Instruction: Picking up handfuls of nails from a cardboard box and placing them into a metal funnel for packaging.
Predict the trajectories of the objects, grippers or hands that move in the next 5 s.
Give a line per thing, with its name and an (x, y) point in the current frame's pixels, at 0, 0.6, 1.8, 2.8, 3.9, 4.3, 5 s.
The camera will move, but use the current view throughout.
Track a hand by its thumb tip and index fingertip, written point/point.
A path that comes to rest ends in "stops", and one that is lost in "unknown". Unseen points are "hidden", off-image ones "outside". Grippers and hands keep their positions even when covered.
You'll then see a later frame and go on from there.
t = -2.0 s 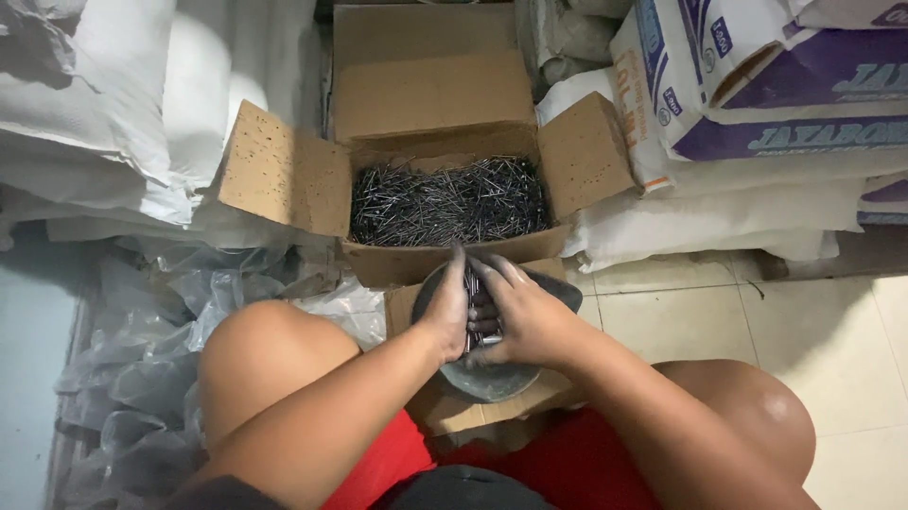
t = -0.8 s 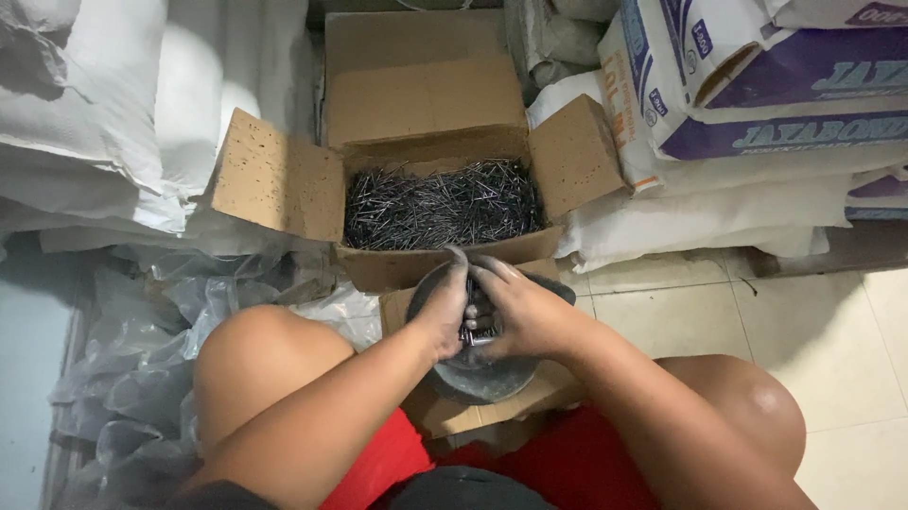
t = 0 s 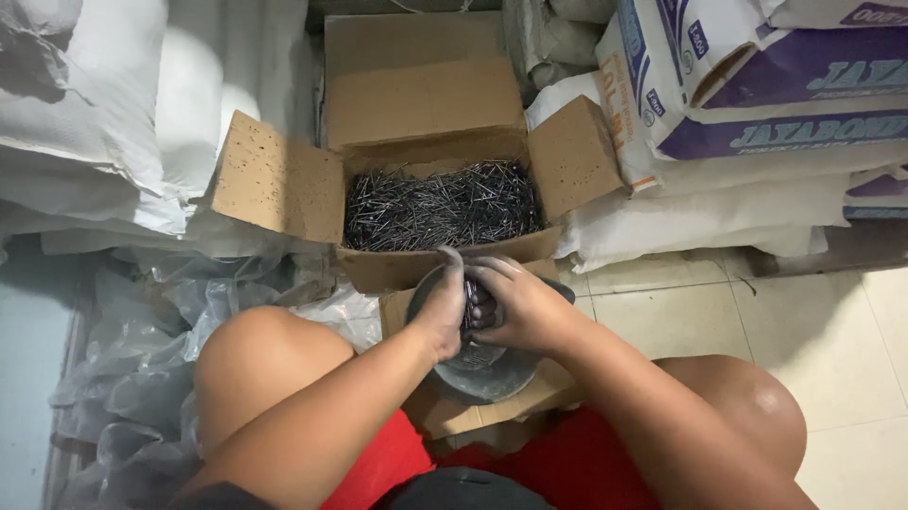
bunch of steel nails: (472, 309) (475, 302) (466, 291) (482, 302) (490, 310) stops
left hand: (438, 247)/(492, 271) (463, 238)/(495, 265) (490, 299)/(485, 295) (491, 312)/(494, 306) (496, 333)/(488, 328) (496, 331)/(493, 328) (503, 331)/(503, 328)
right hand: (475, 337)/(471, 270) (480, 333)/(475, 266) (507, 300)/(515, 243) (511, 292)/(508, 276) (518, 282)/(514, 274) (519, 291)/(509, 275) (534, 271)/(517, 248)

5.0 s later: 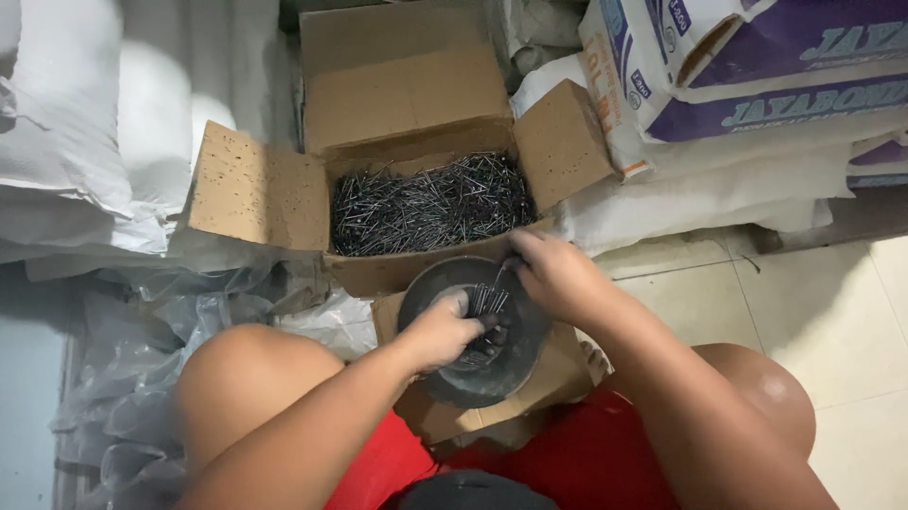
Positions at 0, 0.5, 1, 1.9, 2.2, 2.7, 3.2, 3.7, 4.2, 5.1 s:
bunch of steel nails: (487, 309) (476, 298) (458, 288) (483, 316) (485, 311) (465, 292) (476, 302) (486, 312) (487, 306) (457, 285)
left hand: (497, 328)/(497, 325) (491, 310)/(487, 304) (480, 276)/(476, 273) (489, 337)/(501, 323) (492, 329)/(500, 317) (479, 283)/(481, 278) (476, 319)/(485, 307) (491, 331)/(498, 322) (499, 325)/(501, 321) (470, 268)/(470, 265)
right hand: (525, 265)/(507, 242) (515, 271)/(512, 256) (489, 305)/(482, 310) (502, 308)/(501, 286) (502, 287)/(510, 283) (504, 306)/(494, 302) (497, 291)/(491, 267) (496, 300)/(495, 274) (512, 267)/(499, 260) (484, 305)/(481, 304)

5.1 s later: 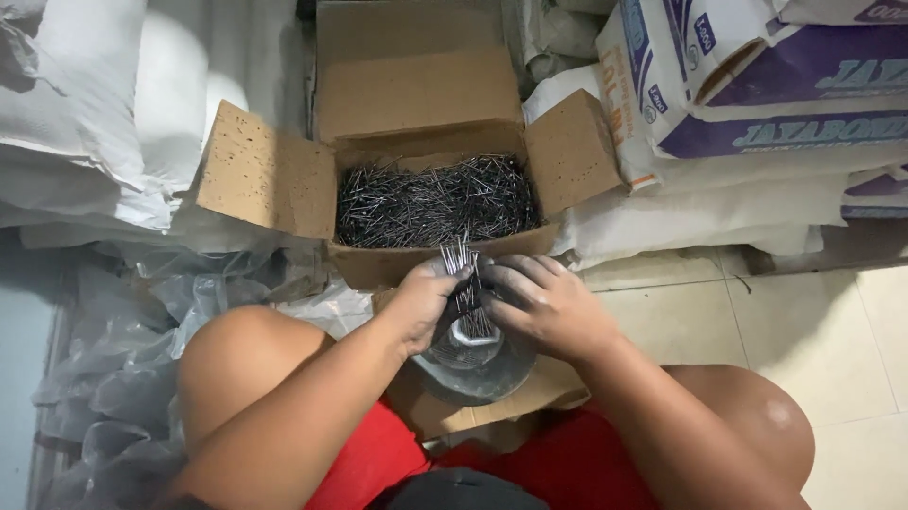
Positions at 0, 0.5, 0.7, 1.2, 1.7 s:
bunch of steel nails: (464, 283) (462, 281) (464, 282) (478, 294) (490, 309)
left hand: (477, 267)/(477, 264) (473, 269)/(476, 266) (479, 273)/(479, 266) (496, 300)/(491, 301) (496, 330)/(488, 326)
right hand: (490, 304)/(488, 303) (477, 318)/(481, 323) (489, 302)/(493, 290) (499, 280)/(507, 264) (500, 284)/(500, 272)

